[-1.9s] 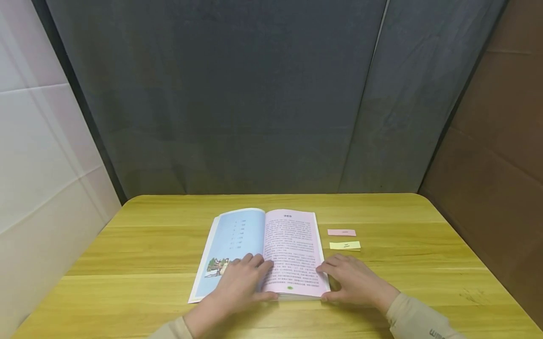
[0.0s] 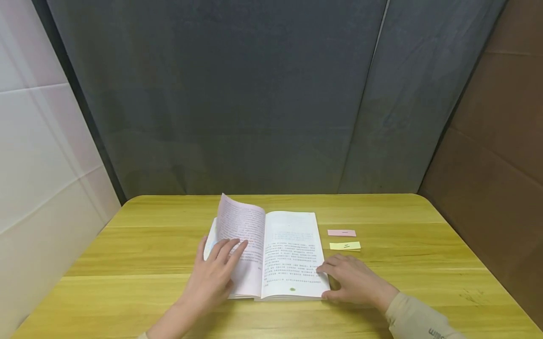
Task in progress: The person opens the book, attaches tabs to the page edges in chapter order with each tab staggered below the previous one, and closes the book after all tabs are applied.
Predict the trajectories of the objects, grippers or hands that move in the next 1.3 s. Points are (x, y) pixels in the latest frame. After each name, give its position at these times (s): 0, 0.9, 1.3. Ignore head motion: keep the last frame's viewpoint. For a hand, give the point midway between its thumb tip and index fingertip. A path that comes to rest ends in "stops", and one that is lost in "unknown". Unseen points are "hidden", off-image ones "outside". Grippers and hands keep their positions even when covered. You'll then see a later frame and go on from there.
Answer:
left hand: (225, 258) (222, 275) (222, 282)
right hand: (307, 282) (308, 281) (287, 256)

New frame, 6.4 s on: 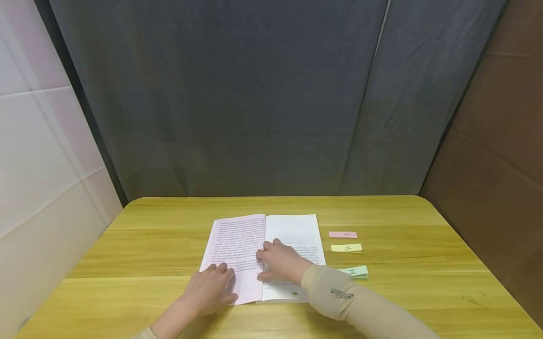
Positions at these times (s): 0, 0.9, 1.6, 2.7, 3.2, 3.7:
right hand: (247, 268) (247, 277) (247, 280) (246, 286) (248, 286) (258, 285)

